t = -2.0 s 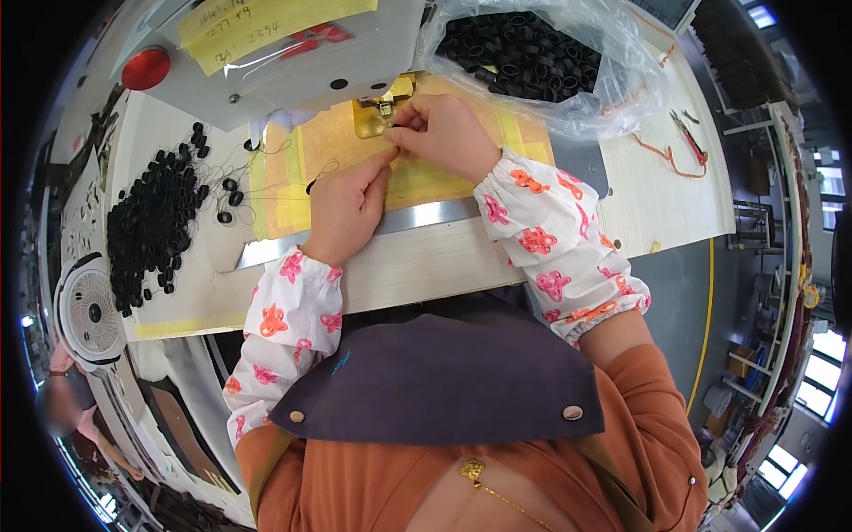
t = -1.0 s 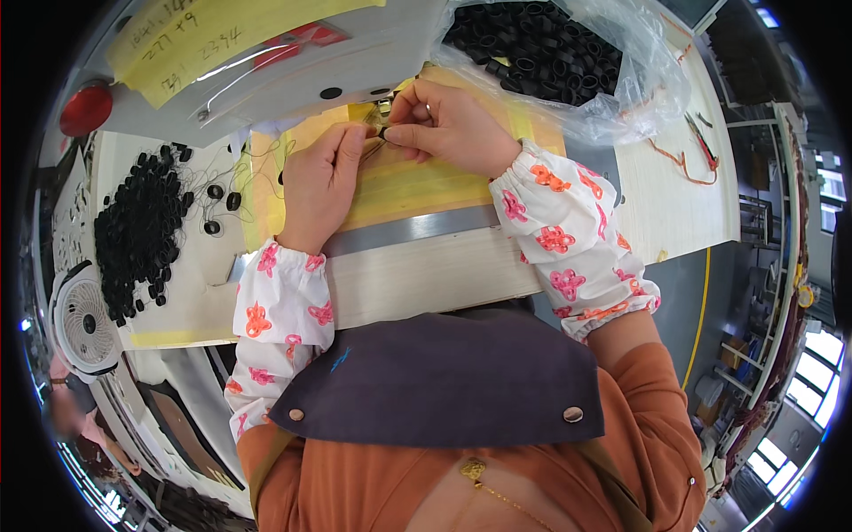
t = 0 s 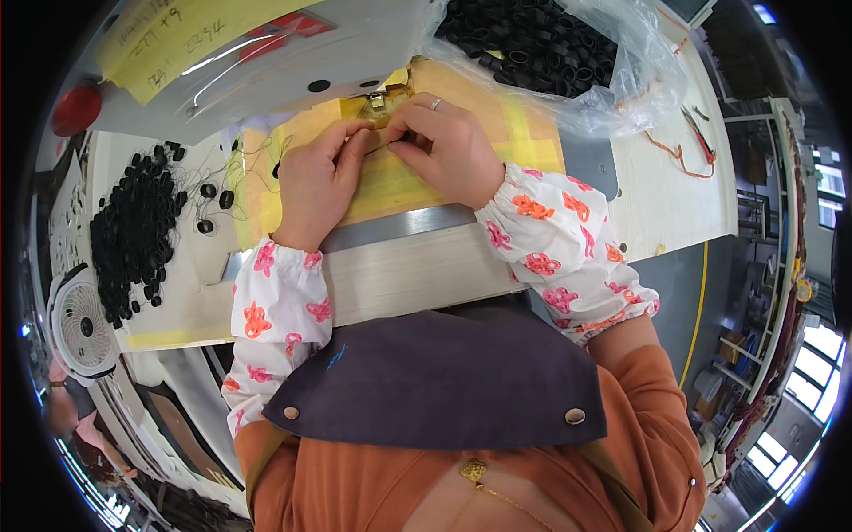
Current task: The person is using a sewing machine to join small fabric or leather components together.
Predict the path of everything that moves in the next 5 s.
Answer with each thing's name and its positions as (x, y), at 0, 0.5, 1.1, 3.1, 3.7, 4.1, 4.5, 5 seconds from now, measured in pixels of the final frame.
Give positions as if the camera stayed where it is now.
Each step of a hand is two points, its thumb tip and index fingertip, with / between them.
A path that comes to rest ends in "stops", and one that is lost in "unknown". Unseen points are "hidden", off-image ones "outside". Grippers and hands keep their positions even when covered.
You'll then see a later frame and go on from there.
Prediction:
small black leather loop: (409, 136) (390, 131) (384, 128) (378, 98) (379, 101) (379, 106) (374, 104) (376, 98)
left hand: (371, 136)/(366, 128) (377, 141)/(374, 128) (379, 144)/(374, 141) (366, 104)/(359, 105) (381, 102)/(354, 116) (371, 104)/(357, 105) (369, 106)/(352, 110) (362, 112)/(348, 115)
right hand: (397, 146)/(394, 129) (396, 143)/(395, 120) (397, 139)/(389, 119) (394, 96)/(396, 96) (396, 100)/(404, 96) stops

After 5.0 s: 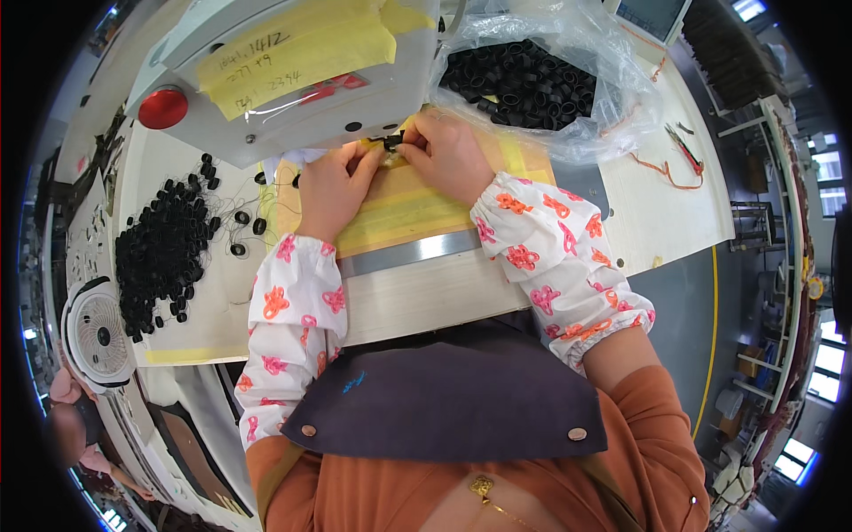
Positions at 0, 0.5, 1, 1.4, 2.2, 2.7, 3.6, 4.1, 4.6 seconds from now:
small black leather loop: (391, 141) (272, 191) (303, 188) stops
small black leather loop: hidden hidden hidden (415, 140) (402, 168) (415, 166) (391, 148) (396, 144) (395, 142)
left hand: (379, 153)/(367, 157) (256, 193)/(256, 191) (379, 150)/(362, 144) (376, 147)/(369, 155) (403, 173)/(399, 166) (403, 166)/(399, 169) (388, 158)/(380, 154) (389, 148)/(379, 149) (385, 148)/(377, 147)
right hand: (407, 146)/(415, 141) (478, 105)/(483, 100) (484, 80)/(476, 67) (422, 150)/(418, 132) (408, 160)/(406, 160) (413, 169)/(405, 154) (402, 153)/(406, 140) (409, 142)/(412, 137) (409, 140)/(413, 137)

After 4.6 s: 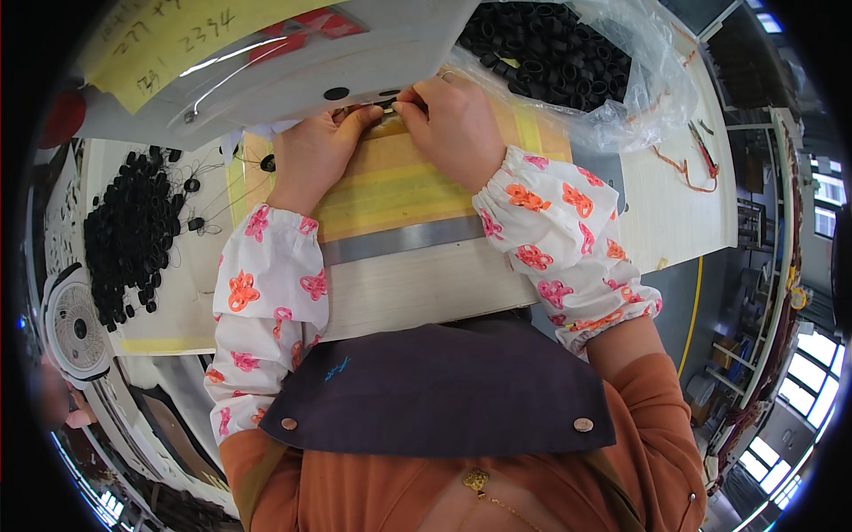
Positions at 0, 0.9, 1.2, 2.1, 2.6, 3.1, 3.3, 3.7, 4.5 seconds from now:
small black leather loop: (387, 104) (382, 97) (382, 104) (407, 138) (386, 120) (385, 106) stops
left hand: (375, 110)/(365, 108) (375, 107)/(358, 111) (365, 133)/(367, 124) (374, 127)/(378, 117) (380, 130)/(374, 123) (378, 112)/(362, 121) (370, 118)/(358, 124) (372, 111)/(369, 107) (371, 111)/(365, 106)
right hand: (405, 102)/(410, 99) (401, 99)/(413, 94) (394, 105)/(413, 97) (408, 148)/(410, 138) (398, 118)/(407, 109) (404, 106)/(407, 100) (407, 107)/(410, 104) stops

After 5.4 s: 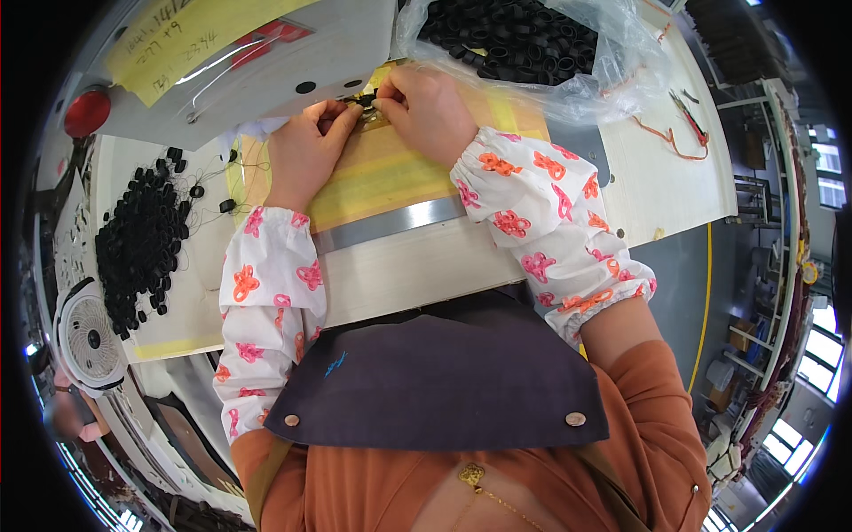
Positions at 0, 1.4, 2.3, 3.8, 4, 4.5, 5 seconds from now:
small black leather loop: (366, 100) (270, 150) stops
small black leather loop: hidden (389, 113) (366, 130) (368, 118) (367, 109) stops
left hand: (355, 110)/(347, 112) (350, 109)/(342, 116) (358, 131)/(365, 130) (367, 126)/(359, 122) (365, 118)/(355, 112) (360, 108)/(352, 110) (356, 110)/(348, 113)
right hand: (382, 102)/(391, 95) (394, 111)/(380, 102) (377, 136)/(367, 119) (379, 123)/(382, 108) (381, 112)/(385, 102) (386, 98)/(391, 98) (384, 99)/(390, 95)

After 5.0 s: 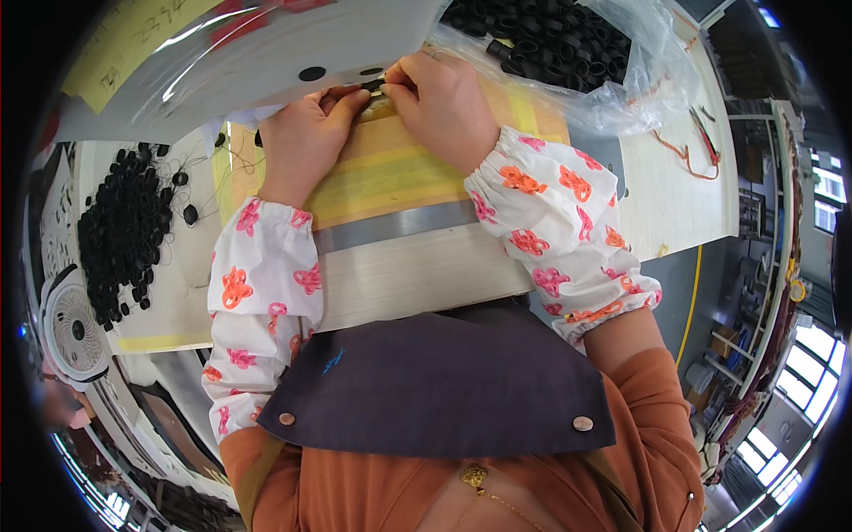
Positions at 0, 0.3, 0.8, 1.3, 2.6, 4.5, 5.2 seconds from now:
small black leather loop: (373, 86) (378, 84) (370, 84) (369, 84) (371, 107) (370, 87) (345, 117)
left hand: (359, 93)/(350, 95) (363, 92)/(351, 94) (360, 93)/(343, 99) (348, 97)/(337, 96) (367, 115)/(361, 105) (359, 92)/(348, 96) (339, 143)/(328, 156)
right hand: (393, 83)/(399, 80) (396, 82)/(406, 78) (392, 82)/(404, 80) (386, 85)/(404, 80) (386, 103)/(394, 95) (389, 87)/(401, 84) (404, 81)/(418, 71)

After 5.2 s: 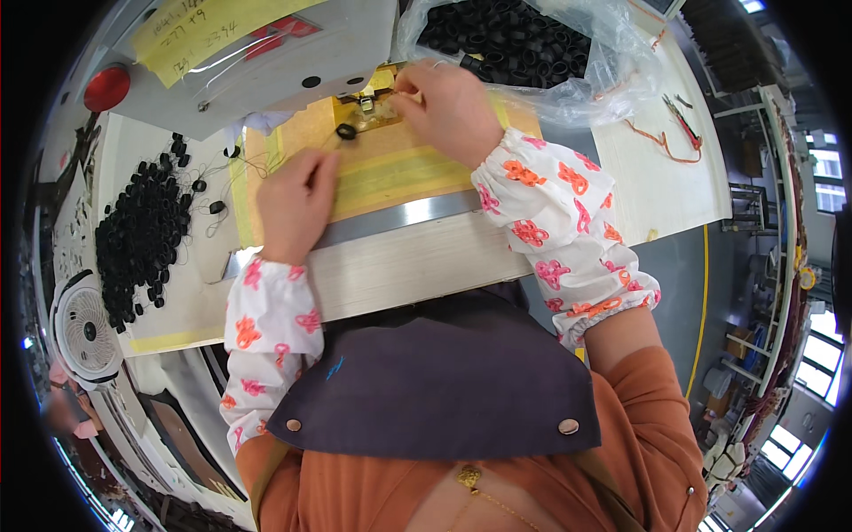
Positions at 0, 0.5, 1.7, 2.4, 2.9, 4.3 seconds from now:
small black leather loop: (346, 132) hidden hidden hidden hidden (272, 157)
small black leather loop: hidden hidden (371, 131) (373, 131) (373, 130) (370, 101)
left hand: (342, 153)/(332, 167) (300, 142)/(296, 123) (365, 130)/(362, 134) (379, 146)/(369, 145) (365, 134)/(362, 131) (359, 109)/(350, 113)
right hand: (395, 98)/(407, 88) (464, 52)/(467, 45) (381, 141)/(384, 122) (387, 147)/(378, 133) (377, 138)/(379, 118) (385, 101)/(394, 93)

